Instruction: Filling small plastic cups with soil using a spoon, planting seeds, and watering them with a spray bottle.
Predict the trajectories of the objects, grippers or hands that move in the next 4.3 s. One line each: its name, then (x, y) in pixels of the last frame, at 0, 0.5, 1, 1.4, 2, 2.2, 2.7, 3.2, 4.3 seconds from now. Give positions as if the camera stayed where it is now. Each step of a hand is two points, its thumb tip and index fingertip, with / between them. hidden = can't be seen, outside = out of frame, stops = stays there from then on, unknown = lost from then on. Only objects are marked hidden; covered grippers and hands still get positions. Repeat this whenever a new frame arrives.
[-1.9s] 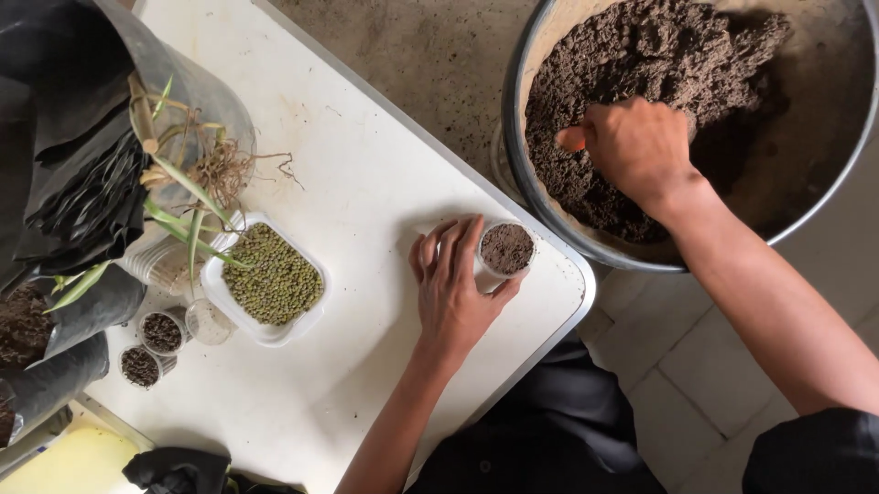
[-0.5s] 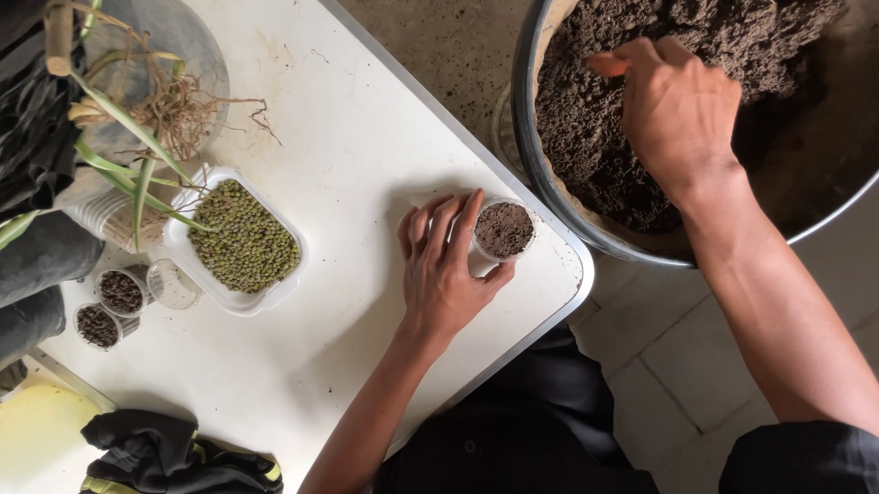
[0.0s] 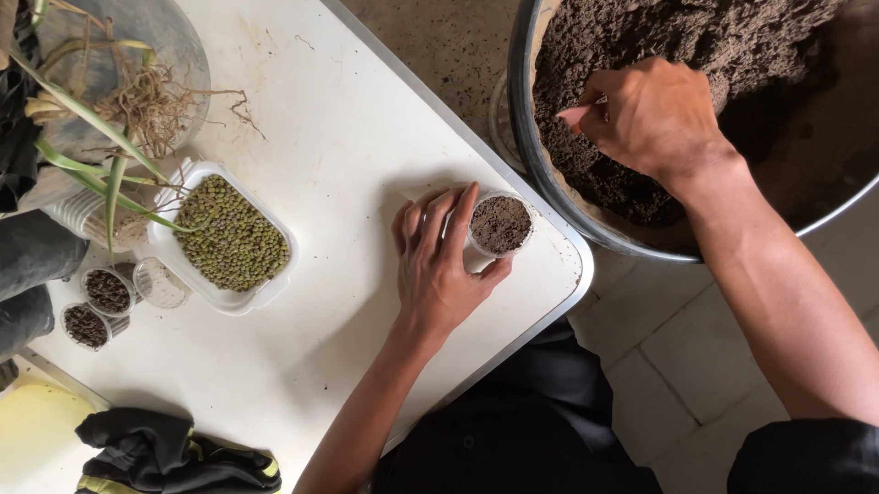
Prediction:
orange plastic spoon: (577, 117) (601, 102) (604, 163) (516, 206) (550, 199) (546, 200) (514, 210) (542, 222) (530, 220)
left hand: (506, 246)/(474, 188) (505, 248)/(466, 181) (504, 245)/(465, 181) (501, 246)/(464, 182) (512, 241)/(462, 192) (516, 241)/(488, 200) (512, 247)/(474, 200) stops
right hand: (565, 113)/(597, 112) (588, 72)/(619, 95) (587, 143)/(601, 143) (558, 203)/(516, 195) (572, 193)/(580, 192) (588, 201)/(575, 190) (585, 236)/(503, 199) (575, 255)/(540, 229) (562, 250)/(527, 226)

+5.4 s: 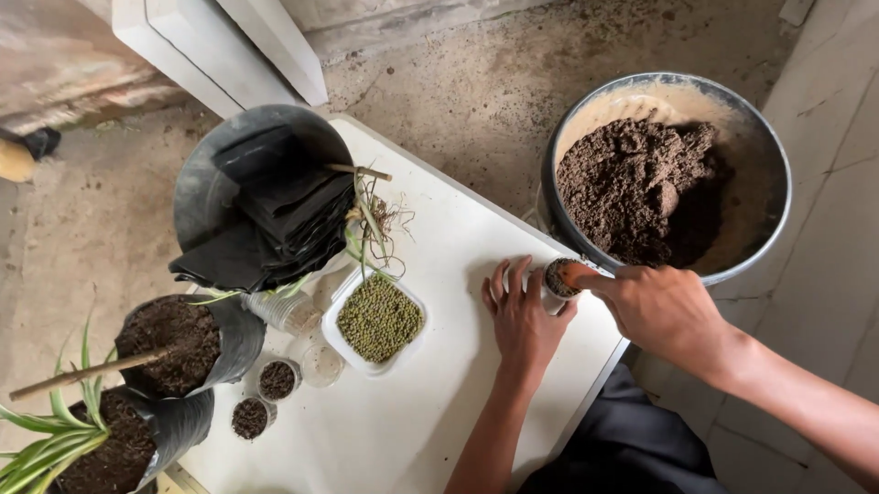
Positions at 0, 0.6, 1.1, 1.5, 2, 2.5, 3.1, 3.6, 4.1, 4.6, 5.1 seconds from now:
small clear plastic cup of soil: (559, 280) (577, 298) (609, 316) (617, 314) (613, 314) (609, 314) (620, 316) stops
orange plastic spoon: (580, 276) (605, 291) (648, 309) (651, 308) (643, 303) (641, 304) (637, 313) stops
left hand: (569, 298)/(541, 273) (584, 324)/(561, 289) (626, 335)/(591, 307) (630, 333)/(597, 303) (630, 332)/(595, 304) (627, 333)/(588, 303) (632, 332)/(599, 314) (631, 332)/(596, 311) (634, 335)/(601, 309) (636, 333)/(601, 308) (630, 337)/(601, 309)
right hand: (617, 290)/(579, 278) (648, 309)/(601, 291) (710, 318)/(637, 301) (702, 327)/(640, 305) (688, 321)/(634, 300) (698, 320)/(635, 304) (696, 326)/(640, 317) (683, 326)/(643, 312) (689, 330)/(646, 312) (690, 330)/(641, 312) (696, 326)/(640, 310)

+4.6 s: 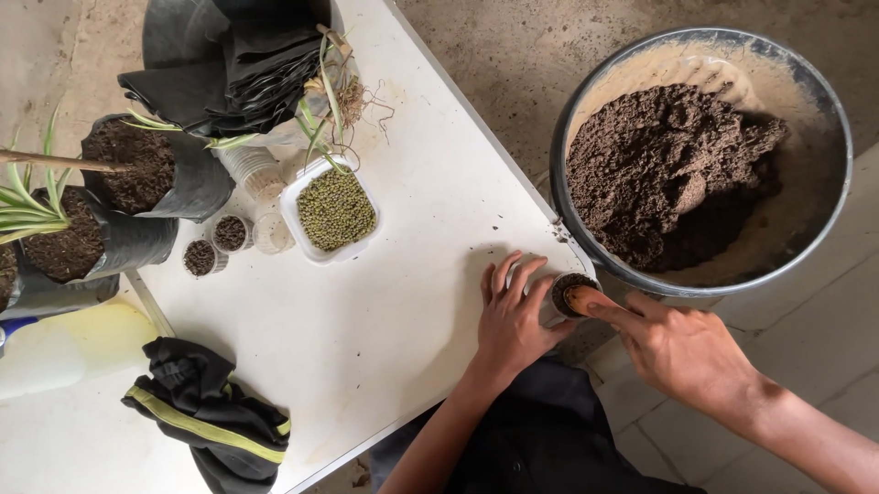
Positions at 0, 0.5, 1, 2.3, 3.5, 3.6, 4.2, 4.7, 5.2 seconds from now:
small clear plastic cup of soil: (570, 296) (569, 297) (567, 296) (567, 295) (557, 297) (558, 297) (558, 294) (555, 290) (549, 282)
orange plastic spoon: (589, 302) (588, 301) (592, 298) (600, 303) (589, 294) (582, 296) (576, 306) (577, 294) (574, 285)
left hand: (576, 318)/(553, 281) (570, 319)/(553, 282) (572, 320)/(553, 277) (570, 316)/(558, 271) (559, 315)/(544, 274) (562, 316)/(547, 272) (559, 313)/(545, 270) (567, 316)/(530, 275) (566, 313)/(539, 243)
right hand: (629, 334)/(589, 299) (635, 332)/(588, 296) (634, 326)/(592, 293) (630, 328)/(609, 303) (621, 326)/(591, 295) (612, 330)/(582, 291) (597, 359)/(577, 303) (600, 351)/(579, 293) (604, 324)/(571, 286)

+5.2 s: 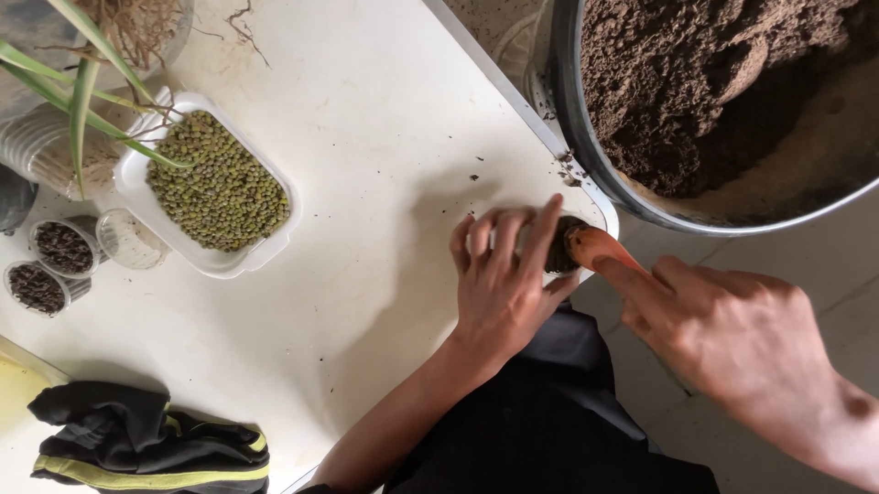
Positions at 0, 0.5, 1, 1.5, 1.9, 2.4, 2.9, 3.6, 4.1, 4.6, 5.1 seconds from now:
orange plastic spoon: (602, 251) (590, 254) (581, 242) (578, 258) (571, 257) (581, 249) (592, 246) (695, 64) (743, 10) (747, 3) (737, 7)
left hand: (582, 274)/(550, 199) (578, 262)/(542, 205) (582, 261)/(534, 212) (586, 262)/(534, 209) (586, 268)/(534, 212) (586, 260)/(536, 213) (583, 258)/(541, 212) (597, 255)/(560, 177) (569, 198)/(569, 142) (580, 184)/(583, 169) (635, 149)/(645, 144)
right hand: (643, 301)/(600, 257) (660, 289)/(579, 249) (623, 284)/(583, 245) (617, 300)/(585, 262) (604, 305)/(566, 248) (623, 281)/(586, 249) (633, 271)/(605, 253) (727, 103)/(696, 74) (755, 46)/(733, 11) (763, 43)/(731, 6) (746, 29)/(721, 9)

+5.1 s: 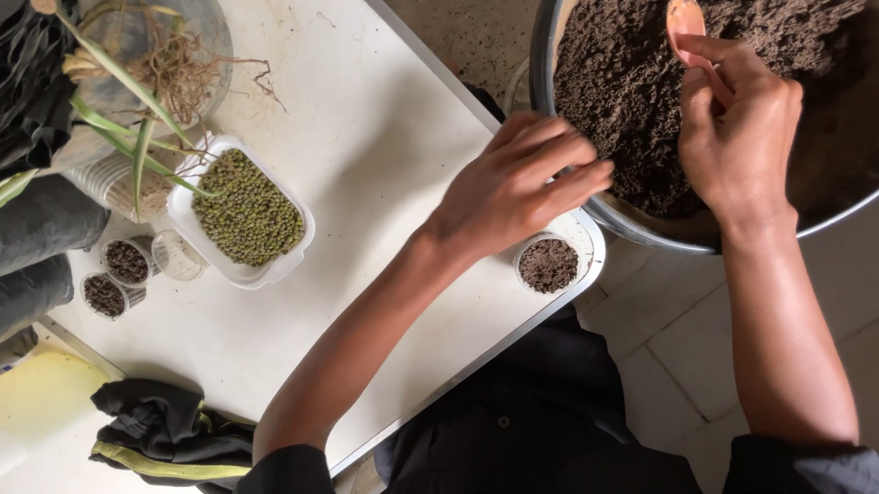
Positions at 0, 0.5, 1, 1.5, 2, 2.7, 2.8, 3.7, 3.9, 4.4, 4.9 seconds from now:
small clear plastic cup of soil: (547, 265) (547, 265) (547, 265) (547, 265) (547, 265) (553, 263) (550, 259) (437, 297) (471, 273) (526, 235) (524, 223)
orange plastic spoon: (692, 44) (689, 41) (692, 45) (697, 41) (587, 128) (534, 165) (509, 181) (508, 173) (647, 38) (616, 92) (638, 98)
left hand: (599, 173)/(603, 169) (561, 219)/(560, 90) (576, 226)/(568, 94) (492, 157)/(475, 76) (422, 217)/(387, 228) (557, 293)/(527, 218) (552, 290)/(521, 225) (456, 315)/(407, 271) (483, 290)/(442, 245) (529, 253)/(501, 203) (530, 240)/(496, 193)
right hand: (701, 63)/(679, 46) (698, 65)/(678, 42) (701, 71)/(679, 50) (713, 70)/(687, 47) (601, 159)/(597, 135) (553, 193)/(553, 148) (532, 202)/(521, 175) (542, 177)/(492, 165) (673, 65)/(675, 15) (602, 87)/(660, 99) (646, 95)/(647, 105)

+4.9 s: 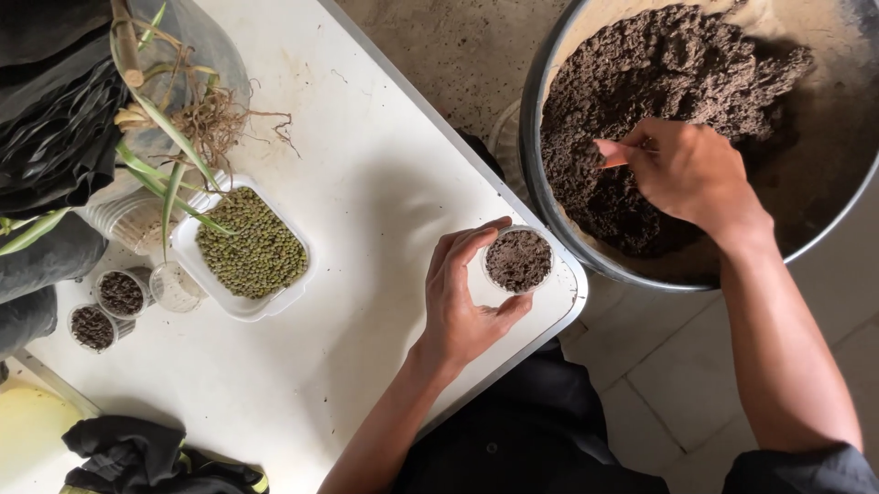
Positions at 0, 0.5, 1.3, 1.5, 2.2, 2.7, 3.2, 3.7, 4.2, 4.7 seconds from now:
small clear plastic cup of soil: (518, 261) (556, 243) (538, 261) (550, 270) stops
orange plastic spoon: (614, 152) (695, 84) (737, 93) (649, 142) (711, 126) (672, 136) (644, 171) (689, 133) (665, 163) (675, 143)
left hand: (522, 276)/(494, 233) (558, 270)/(536, 216) (535, 282)/(516, 234) (548, 288)/(529, 241) (549, 291)/(530, 244) (546, 290)/(530, 246) (543, 295)/(527, 247) (537, 295)/(525, 246) (548, 298)/(532, 249) (549, 296)/(531, 245)
right hand: (620, 150)/(622, 159) (726, 69)/(724, 74) (770, 103)/(774, 98) (690, 134)/(670, 135) (754, 118)/(743, 123) (711, 117)/(692, 133) (647, 157)/(656, 168) (737, 120)/(698, 129) (710, 147)/(671, 151) (709, 117)/(676, 125)

